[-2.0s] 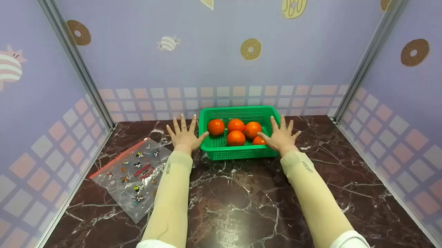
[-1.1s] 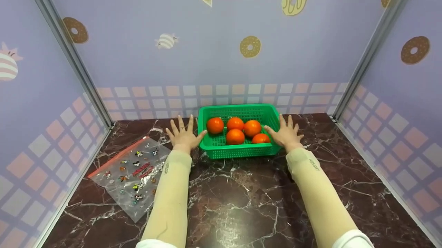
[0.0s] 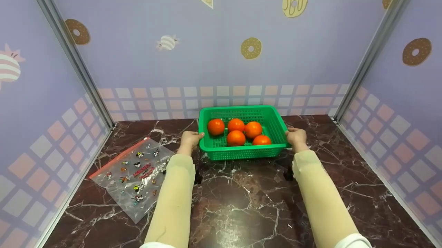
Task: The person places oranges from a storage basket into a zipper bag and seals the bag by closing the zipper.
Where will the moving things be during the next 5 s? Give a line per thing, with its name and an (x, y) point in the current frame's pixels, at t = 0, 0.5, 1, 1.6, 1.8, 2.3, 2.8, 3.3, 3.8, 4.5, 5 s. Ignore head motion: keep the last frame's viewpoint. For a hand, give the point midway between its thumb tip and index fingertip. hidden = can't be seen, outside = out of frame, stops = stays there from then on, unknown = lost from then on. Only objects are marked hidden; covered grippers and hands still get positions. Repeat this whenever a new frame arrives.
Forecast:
green plastic basket: (242, 132) (243, 136) (245, 145) (247, 157) stops
orange: (236, 138) (235, 144) (236, 153) (237, 166) stops
orange: (262, 142) (262, 147) (264, 157) (267, 170) stops
orange: (253, 130) (253, 134) (254, 142) (257, 153) stops
left hand: (200, 131) (200, 136) (198, 147) (197, 161) (197, 162) (198, 163) (194, 160) (149, 147) (146, 156) (157, 161) (163, 167)
right hand: (284, 128) (285, 133) (288, 141) (292, 154) stops

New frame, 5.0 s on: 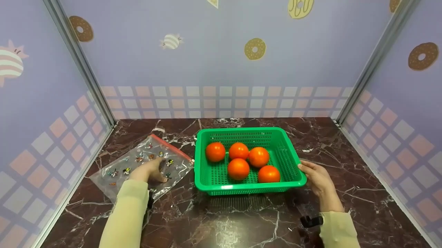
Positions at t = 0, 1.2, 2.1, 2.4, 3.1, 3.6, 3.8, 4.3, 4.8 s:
clear printed bag with red zipper: (141, 172) (144, 174) (144, 173) (143, 171) (149, 167) (159, 164) (160, 164) (163, 164) (167, 164)
left hand: (164, 166) (175, 154) (176, 156) (172, 158) (170, 148) (180, 145) (184, 145) (186, 147) (187, 148)
right hand: (295, 159) (295, 159) (296, 160) (295, 160) (295, 159) (293, 151) (263, 145) (200, 146) (194, 153)

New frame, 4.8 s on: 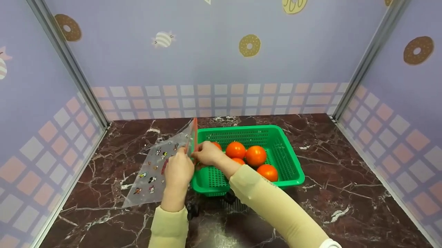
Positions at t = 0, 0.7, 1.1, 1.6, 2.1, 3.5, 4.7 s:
clear printed bag with red zipper: (162, 167) (175, 162) (181, 160) (182, 161) (183, 161) stops
left hand: (183, 149) (151, 142) (163, 141) (170, 140) (171, 140) stops
right hand: (190, 154) (207, 149) (212, 148) (209, 147) (212, 146) (225, 162) (225, 164)

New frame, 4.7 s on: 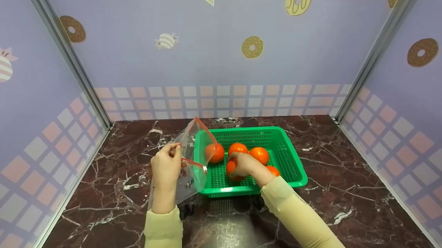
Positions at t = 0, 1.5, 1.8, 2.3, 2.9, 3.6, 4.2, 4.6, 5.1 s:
orange: (236, 170) (206, 142) (201, 147) (193, 155) (181, 164) hidden hidden hidden hidden
left hand: (177, 142) (179, 142) (179, 141) (177, 141) (167, 138) (170, 138) stops
right hand: (228, 165) (200, 137) (196, 142) (209, 139) (208, 143) (208, 145) (221, 147) (238, 155) (258, 161)

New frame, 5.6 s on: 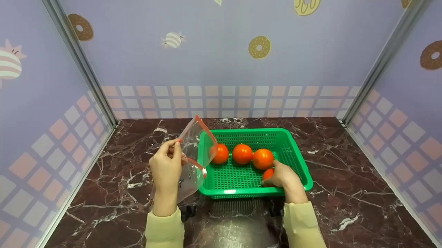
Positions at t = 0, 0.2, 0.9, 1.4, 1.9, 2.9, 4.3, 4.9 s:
orange: (271, 177) (271, 177) (272, 177) (271, 173) (265, 165) (244, 148) (201, 156) (182, 172)
right hand: (264, 172) (264, 173) (264, 172) (263, 164) (260, 155) (241, 138) (201, 143) (204, 143)

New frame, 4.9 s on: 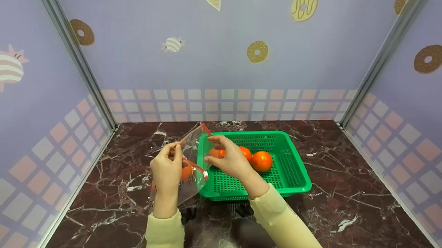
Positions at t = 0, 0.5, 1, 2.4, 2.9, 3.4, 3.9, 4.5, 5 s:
orange: (261, 161) (261, 161) (261, 161) (261, 161) (262, 161) (264, 161) (265, 158) (260, 147) (252, 137)
right hand: (204, 146) (215, 141) (228, 135) (251, 151) (255, 158) (256, 158) (257, 152) (253, 142) (246, 131)

